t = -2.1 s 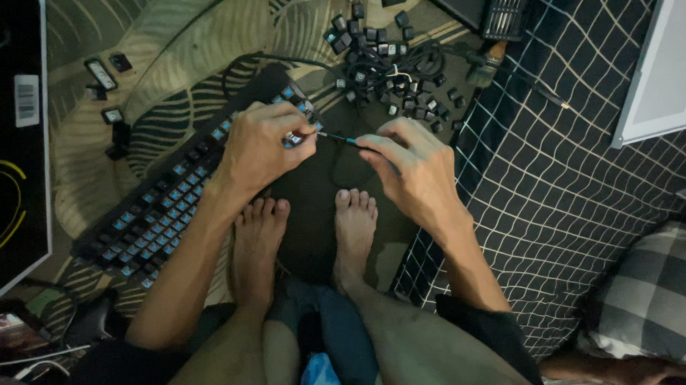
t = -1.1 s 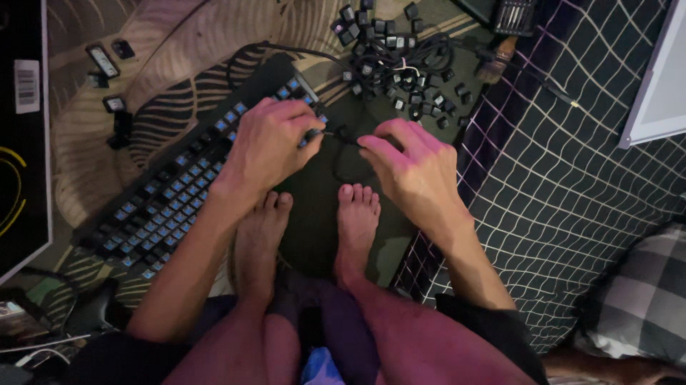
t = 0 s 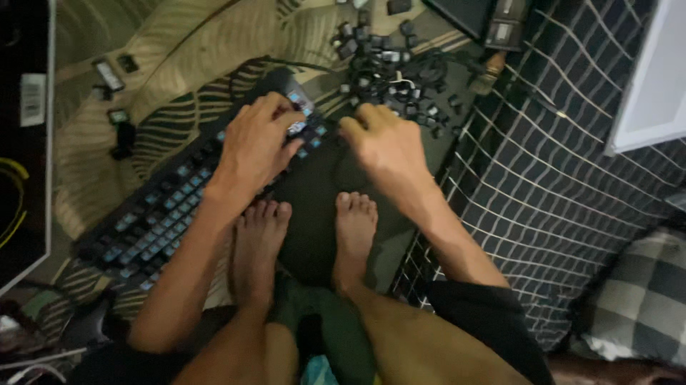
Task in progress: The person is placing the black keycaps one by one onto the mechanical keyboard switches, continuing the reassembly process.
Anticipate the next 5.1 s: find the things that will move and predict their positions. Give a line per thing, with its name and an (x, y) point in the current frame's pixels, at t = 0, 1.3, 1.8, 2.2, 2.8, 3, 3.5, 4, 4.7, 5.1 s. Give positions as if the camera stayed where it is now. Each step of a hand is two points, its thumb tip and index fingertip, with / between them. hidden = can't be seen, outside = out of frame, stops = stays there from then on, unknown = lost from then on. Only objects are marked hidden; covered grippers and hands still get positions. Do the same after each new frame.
black precision screwdriver: (334, 124) hidden hidden (341, 111) (351, 104) (346, 100) hidden hidden (346, 88) (346, 94)
black mechanical keyboard: (199, 184) (199, 184) (199, 184) (199, 184) (222, 180) (225, 175) (215, 178) (218, 177) (220, 173) (222, 170)
left hand: (297, 145)/(300, 123) (369, 121)/(381, 92) (356, 124)/(357, 100) (351, 127)/(346, 113) (332, 126)/(329, 97) (338, 121)/(336, 93) (344, 118)/(338, 111) (300, 174)/(261, 84) (309, 159)/(295, 77) (310, 155)/(289, 76)
right hand: (341, 126)/(348, 131) (304, 100)/(313, 99) (358, 101)/(345, 120) (363, 128)/(364, 126) (371, 111)/(371, 111) (362, 115)/(360, 114) (342, 126)/(344, 122) (359, 117)/(348, 115) (360, 106)/(363, 118) (371, 109)/(355, 106)

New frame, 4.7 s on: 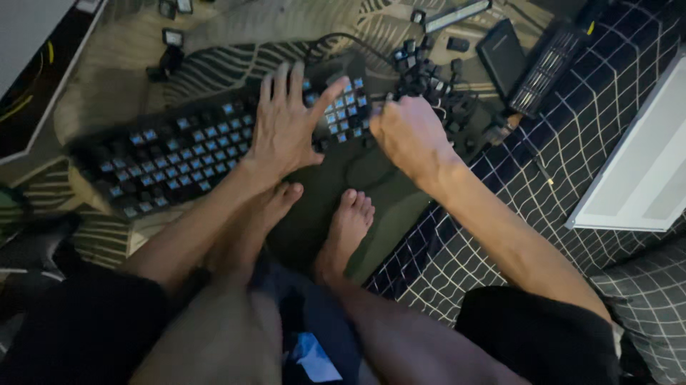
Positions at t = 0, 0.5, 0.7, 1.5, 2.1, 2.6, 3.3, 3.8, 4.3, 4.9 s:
left hand: (321, 155)/(344, 76) (323, 152)/(339, 73) (320, 156)/(338, 73) (387, 116)/(394, 123) (388, 113)/(395, 125) (383, 110)/(387, 125) (361, 165)/(371, 176) (353, 164)/(363, 175) (346, 164)/(356, 174) (221, 155)/(229, 160)
right hand: (387, 123)/(384, 135) (398, 129)/(385, 121) (393, 128)/(394, 133) (382, 139)/(389, 131) (394, 124)/(404, 146) (398, 127)/(399, 130) (393, 138)/(385, 127) (378, 127)/(378, 123) (391, 120)/(395, 138) (387, 117)/(404, 131)

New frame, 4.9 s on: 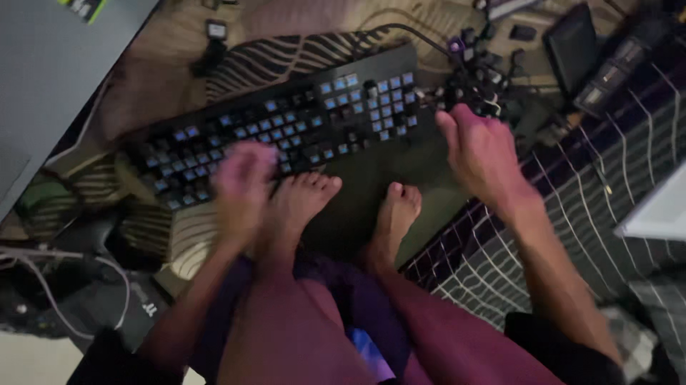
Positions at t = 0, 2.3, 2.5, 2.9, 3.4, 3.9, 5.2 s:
black precision screwdriver: (437, 105) hidden hidden (364, 230) (358, 200) (380, 197) (406, 188)
left hand: (266, 157)/(272, 161) (270, 206)/(266, 203) (276, 216)/(268, 206) (343, 228)/(347, 225) (326, 186)/(332, 184) (351, 179)/(358, 181) (393, 172)/(403, 164)

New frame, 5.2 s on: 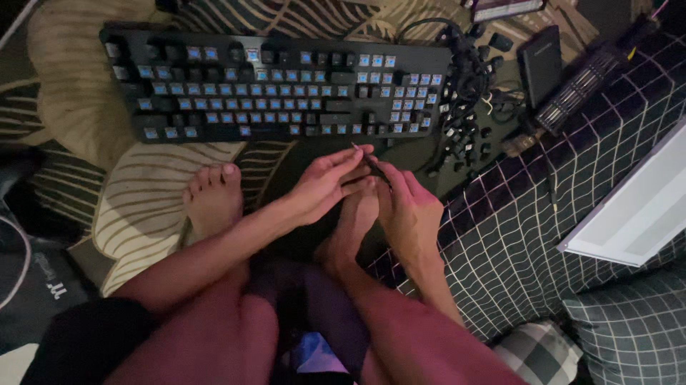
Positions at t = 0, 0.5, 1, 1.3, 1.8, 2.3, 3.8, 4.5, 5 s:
black precision screwdriver: (374, 168) (356, 154) (348, 148) (341, 150) (338, 147) (337, 146) (337, 141) (318, 131) (298, 85)
left hand: (362, 153)/(372, 149) (346, 141)/(357, 135) (339, 138)/(347, 137) (343, 141)/(350, 147) (345, 134)/(348, 150) (351, 133)/(356, 147) (341, 132)/(353, 138) (319, 136)/(331, 161) (304, 98)/(322, 110)
right hand: (377, 177)/(376, 164) (364, 165)/(362, 153) (360, 159)/(356, 148) (354, 152)/(350, 150) (345, 170)/(332, 148) (347, 169)/(343, 152) (344, 158)/(349, 163) outside outside

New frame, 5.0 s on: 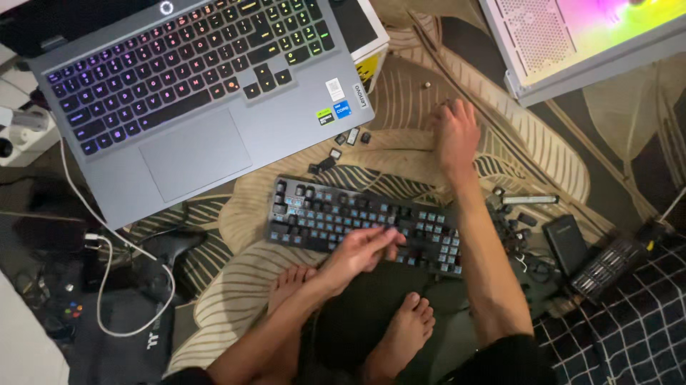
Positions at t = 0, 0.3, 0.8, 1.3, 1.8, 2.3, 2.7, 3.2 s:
black precision screwdriver: (390, 225) (373, 223) (384, 245) (375, 229) (394, 266) (416, 256) (416, 255) (422, 255)
left hand: (393, 232)/(401, 241) (386, 229)/(389, 243) (409, 252)/(408, 255) (395, 235)/(395, 242) (389, 229)/(398, 235) (388, 228)/(397, 229) (390, 228)/(399, 230) (399, 228)/(408, 232)
right hand: (433, 117)/(437, 118) (392, 225)/(391, 229) (409, 255)/(411, 253) (373, 274)/(378, 252) (405, 279)/(399, 263) (433, 278)/(428, 261) (434, 275)/(429, 259) (438, 277)/(436, 261)

